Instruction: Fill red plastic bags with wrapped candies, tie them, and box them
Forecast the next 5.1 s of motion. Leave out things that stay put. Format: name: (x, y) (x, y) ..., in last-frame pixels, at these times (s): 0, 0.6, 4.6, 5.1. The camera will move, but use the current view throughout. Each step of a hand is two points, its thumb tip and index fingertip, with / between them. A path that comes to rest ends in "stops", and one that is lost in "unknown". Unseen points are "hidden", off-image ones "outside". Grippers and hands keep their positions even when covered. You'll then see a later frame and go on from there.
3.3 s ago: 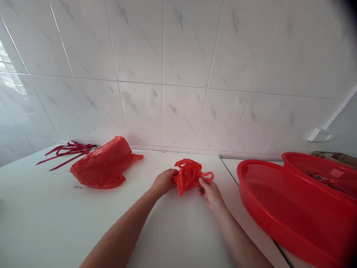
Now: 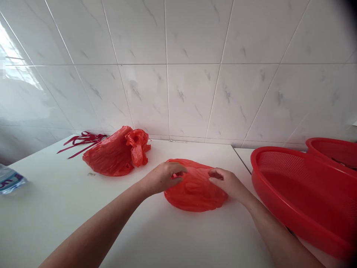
left hand: (179, 179)/(187, 176) (169, 178)/(180, 160) unknown
right hand: (211, 179)/(208, 174) (199, 194)/(188, 183) outside unknown

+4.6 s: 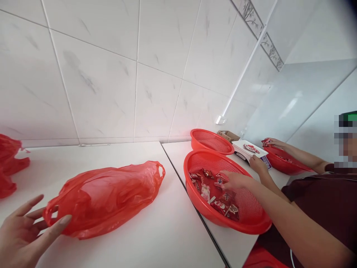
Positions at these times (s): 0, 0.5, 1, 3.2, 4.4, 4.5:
red plastic bag: hidden hidden hidden (134, 197) (115, 178) (107, 174)
handful of red wrapped candies: hidden hidden (208, 166) (122, 197) hidden hidden

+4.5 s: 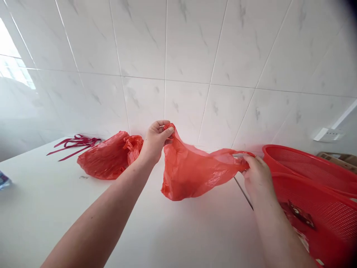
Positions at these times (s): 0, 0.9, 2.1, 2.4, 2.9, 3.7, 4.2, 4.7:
red plastic bag: (194, 171) (192, 178) (188, 183) (190, 183) (187, 180) (184, 175) (172, 167) (170, 171)
left hand: (175, 129)/(170, 125) (196, 156)/(195, 147) (186, 167)/(186, 170) (181, 173)/(181, 176) (171, 172)/(171, 175) (179, 167)/(178, 168) (164, 157)/(165, 158) (165, 161)/(168, 163)
right hand: (243, 156)/(245, 157) (195, 153)/(194, 163) (196, 158)/(193, 156) (203, 157)/(203, 150) (208, 163)/(205, 163) (206, 169)/(205, 168) stops

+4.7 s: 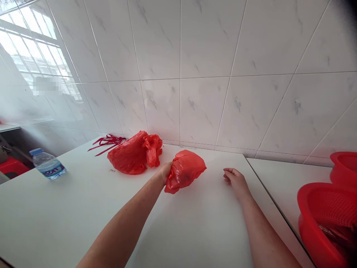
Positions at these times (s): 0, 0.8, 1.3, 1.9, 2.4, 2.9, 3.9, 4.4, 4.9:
red plastic bag: (185, 170) (117, 200) stops
red plastic bag: (153, 148) (151, 147) (153, 139) (148, 136) (212, 171) (204, 173) (197, 180) (202, 176) (209, 182)
small crumpled red plastic bag: hidden (155, 157) (160, 149) (169, 146) stops
left hand: (181, 160)/(184, 162) (145, 153)/(146, 144) (149, 134)/(147, 133) (145, 128)/(145, 117) (204, 176)/(195, 160) (175, 164)/(174, 163) (178, 170)/(179, 174) (197, 182)/(194, 170) (188, 169)/(187, 167)
right hand: (225, 173)/(224, 171) (221, 173)/(220, 172) (221, 173)/(219, 172) (220, 173)/(219, 172) (207, 174)/(204, 167) (226, 175)/(227, 174) (217, 173)/(217, 173) (215, 169)/(217, 173) (229, 164)/(224, 167)

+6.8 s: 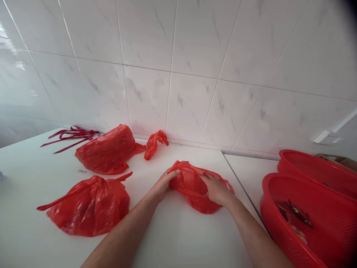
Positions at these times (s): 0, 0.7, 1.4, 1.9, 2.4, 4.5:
handful of red wrapped candies: hidden hidden hidden hidden (316, 221) (200, 191)
left hand: (179, 170)/(182, 169) (178, 169)/(180, 168) (179, 170)/(180, 169) (178, 170)/(179, 169) (179, 170)/(180, 168) (184, 188)/(189, 171)
right hand: (210, 193)/(199, 175) (307, 214)/(298, 208) unknown

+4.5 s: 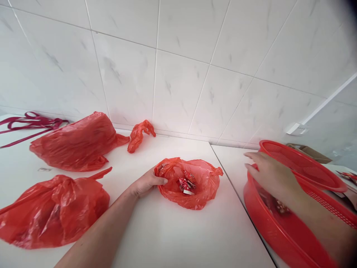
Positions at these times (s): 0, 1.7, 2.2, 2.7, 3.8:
white and red wrapped candies: hidden hidden hidden (273, 185) (183, 174)
left hand: (169, 182)/(176, 164) (167, 186)/(176, 169) (169, 184)/(176, 168) (168, 185)/(177, 167) (164, 168)/(164, 165)

